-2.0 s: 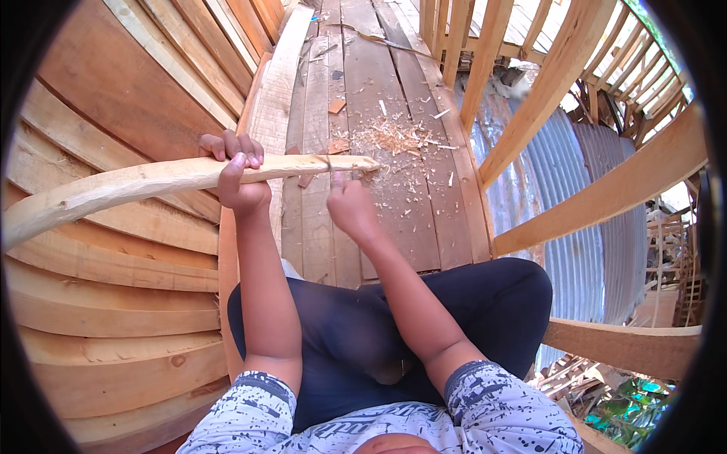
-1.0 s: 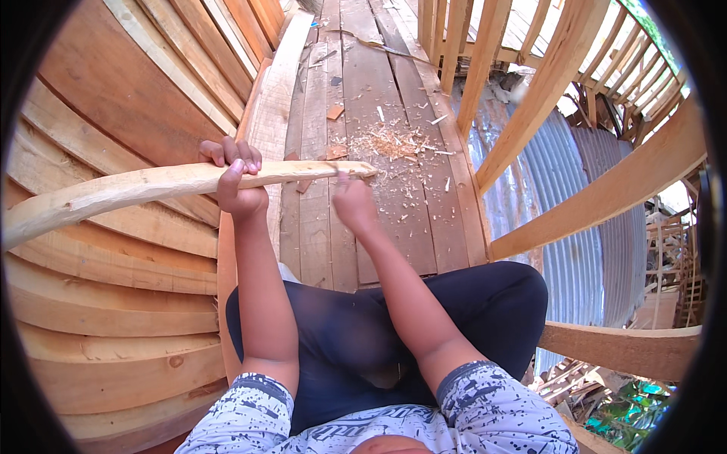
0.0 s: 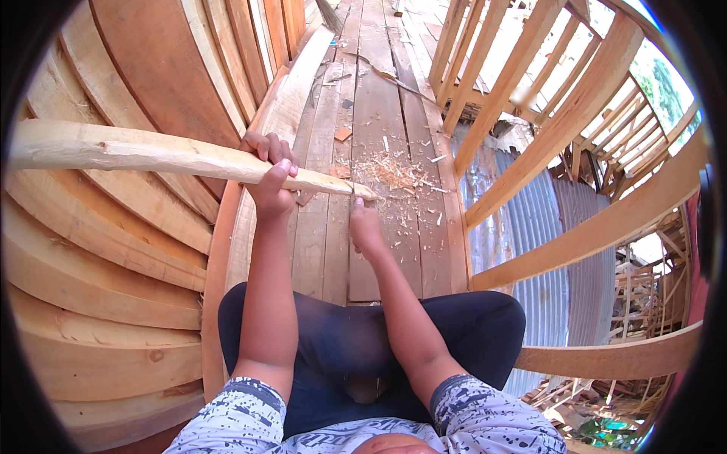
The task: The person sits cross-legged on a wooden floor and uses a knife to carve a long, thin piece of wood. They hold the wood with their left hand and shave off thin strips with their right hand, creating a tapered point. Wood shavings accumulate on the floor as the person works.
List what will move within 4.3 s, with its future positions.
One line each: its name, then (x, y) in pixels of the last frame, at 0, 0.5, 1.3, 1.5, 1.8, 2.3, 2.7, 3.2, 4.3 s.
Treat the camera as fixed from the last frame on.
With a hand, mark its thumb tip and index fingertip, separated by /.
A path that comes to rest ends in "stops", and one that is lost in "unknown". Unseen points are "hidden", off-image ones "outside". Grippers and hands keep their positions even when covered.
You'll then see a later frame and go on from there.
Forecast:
long curved pale wooden stick: (191, 157) (197, 159) (216, 166) (223, 169) (220, 171) (229, 170) (240, 170) (235, 164) (220, 160)
thin-bladed carving knife: (353, 188) (354, 191) (350, 190) (339, 191) (329, 190) (333, 190) (317, 186) (317, 184) (335, 185)
right hand: (359, 198)/(350, 219) (366, 199)/(361, 220) (364, 198)/(357, 217) (358, 192)/(349, 212) (345, 189)/(340, 214) (350, 200)/(341, 224) (337, 192)/(333, 217) (342, 192)/(333, 214) (352, 196)/(341, 213)

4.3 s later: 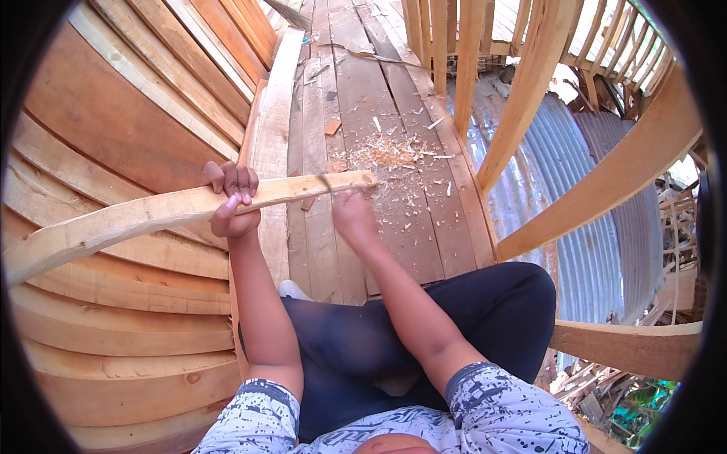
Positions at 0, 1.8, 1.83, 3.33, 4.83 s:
long curved pale wooden stick: (187, 205) (176, 209) (177, 209) (184, 201) (167, 217)
thin-bladed carving knife: (326, 184) (322, 187) (316, 188) (355, 173) (325, 179)
left hand: (233, 195)/(218, 188) (235, 188)/(220, 188) (234, 187)/(220, 187) (240, 173)/(224, 181) (251, 176)/(240, 183)
right hand: (344, 191)/(341, 210) (337, 188)/(336, 208) (336, 189)/(336, 208) (361, 177)/(359, 204) (339, 193)/(348, 206)

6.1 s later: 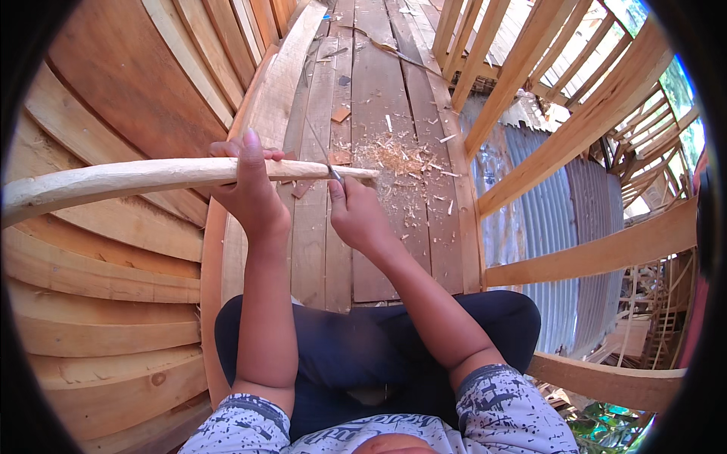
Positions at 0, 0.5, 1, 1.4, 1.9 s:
long curved pale wooden stick: (191, 173) (193, 174) (208, 175) (203, 182) (199, 191)
thin-bladed carving knife: (329, 168) (343, 163) (360, 168) (348, 165) (344, 173)
left hand: (249, 132)/(245, 156) (273, 165)/(247, 122) (265, 139)/(244, 145) (266, 150)/(245, 153) (265, 162)/(244, 163)
right hand: (339, 182)/(343, 200) (354, 180)/(353, 195) (364, 183)/(367, 200) (354, 181)/(355, 197) (348, 184)/(349, 201)

